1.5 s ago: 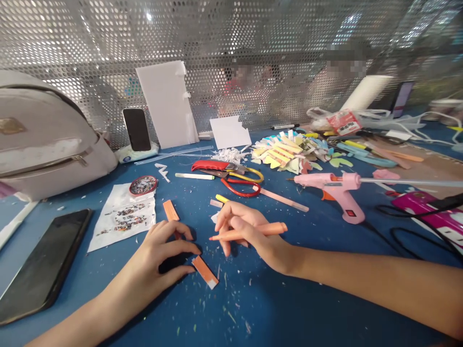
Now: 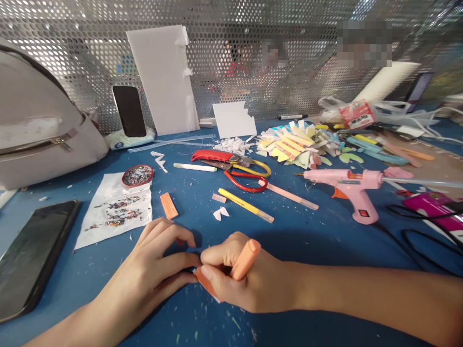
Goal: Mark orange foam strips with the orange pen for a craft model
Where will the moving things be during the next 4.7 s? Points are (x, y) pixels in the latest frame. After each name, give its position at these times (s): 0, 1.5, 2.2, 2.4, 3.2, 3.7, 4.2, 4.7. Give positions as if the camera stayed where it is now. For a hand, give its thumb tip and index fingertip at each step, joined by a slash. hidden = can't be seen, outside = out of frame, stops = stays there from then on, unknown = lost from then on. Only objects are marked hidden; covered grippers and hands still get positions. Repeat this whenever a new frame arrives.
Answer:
orange pen: (243, 264) (241, 260) (241, 258) (242, 257) (242, 253) (238, 255) (240, 252) (242, 257)
right hand: (205, 271)/(235, 280) (197, 271)/(225, 289) (198, 266)/(228, 279) (200, 266)/(231, 275) (198, 260)/(228, 273) (197, 260)/(229, 273) (198, 260)/(229, 273) (197, 269)/(230, 281)

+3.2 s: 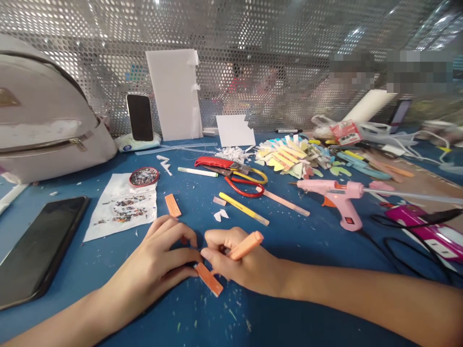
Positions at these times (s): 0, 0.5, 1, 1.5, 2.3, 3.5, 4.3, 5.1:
orange pen: (241, 250) (237, 251) (239, 248) (241, 253) (242, 258) (240, 254) (250, 259) (243, 259)
right hand: (201, 254)/(228, 267) (200, 254)/(229, 267) (201, 254)/(228, 267) (200, 262)/(230, 274) (202, 268)/(230, 276) (203, 262)/(235, 269) (206, 263)/(231, 273) (203, 263)/(230, 278)

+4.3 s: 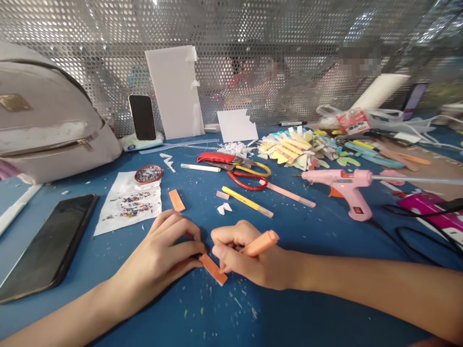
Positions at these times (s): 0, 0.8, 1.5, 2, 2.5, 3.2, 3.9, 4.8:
orange pen: (254, 248) (247, 248) (244, 245) (244, 242) (243, 241) (242, 240) stops
right hand: (210, 252)/(236, 262) (207, 252)/(235, 267) (206, 247)/(233, 262) (204, 244)/(228, 258) (201, 244)/(229, 254) (200, 239)/(228, 252) (205, 235)/(228, 253) (203, 234)/(225, 253)

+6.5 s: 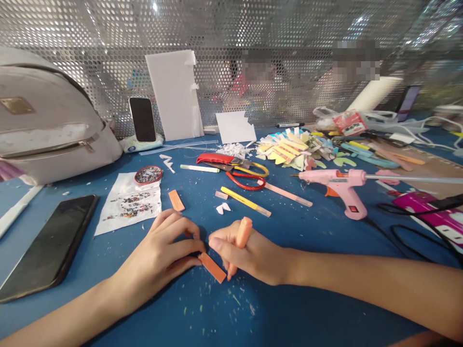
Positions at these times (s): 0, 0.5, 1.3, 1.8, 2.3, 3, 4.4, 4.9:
orange pen: (239, 243) (241, 241) (240, 242) (259, 241) (261, 238) (256, 241) (262, 259) (260, 259)
orange foam strip: (212, 268) (212, 268) (211, 267) (213, 278) (217, 280) (215, 283) (218, 287) (217, 287)
left hand: (200, 254)/(207, 253) (201, 253)/(207, 252) (201, 254)/(207, 252) (200, 259)/(211, 260) (220, 297)/(205, 251) (210, 291)/(214, 263) (216, 303)/(220, 266) (217, 300)/(221, 265)
right hand: (201, 242)/(229, 262) (202, 242)/(228, 261) (201, 245)/(229, 263) (217, 236)/(236, 250) (220, 228)/(237, 243) (218, 243)/(235, 253) (220, 252)/(246, 260) (220, 254)/(245, 261)

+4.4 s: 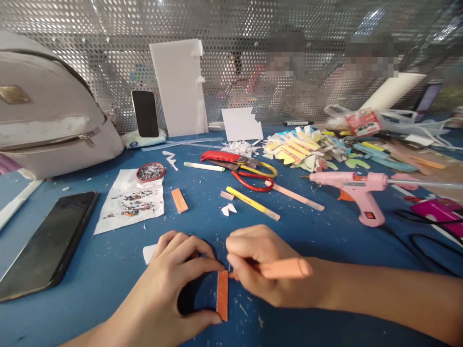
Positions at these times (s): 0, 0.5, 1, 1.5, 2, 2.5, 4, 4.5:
orange pen: (275, 270) (272, 270) (271, 264) (274, 273) (269, 270) (266, 266) (270, 273) (270, 250)
left hand: (221, 311)/(226, 272) (222, 308)/(227, 272) (221, 308)/(227, 272) (221, 310)/(227, 273) (222, 311)/(226, 269) (222, 310)/(219, 271) (223, 310)/(219, 270) (216, 302)/(227, 269)
right hand: (227, 259)/(257, 269) (227, 262)/(256, 272) (225, 255)/(253, 269) (225, 258)/(253, 272) (225, 252)/(251, 265) (224, 258)/(251, 272) (225, 258)/(253, 267) (226, 242)/(256, 254)

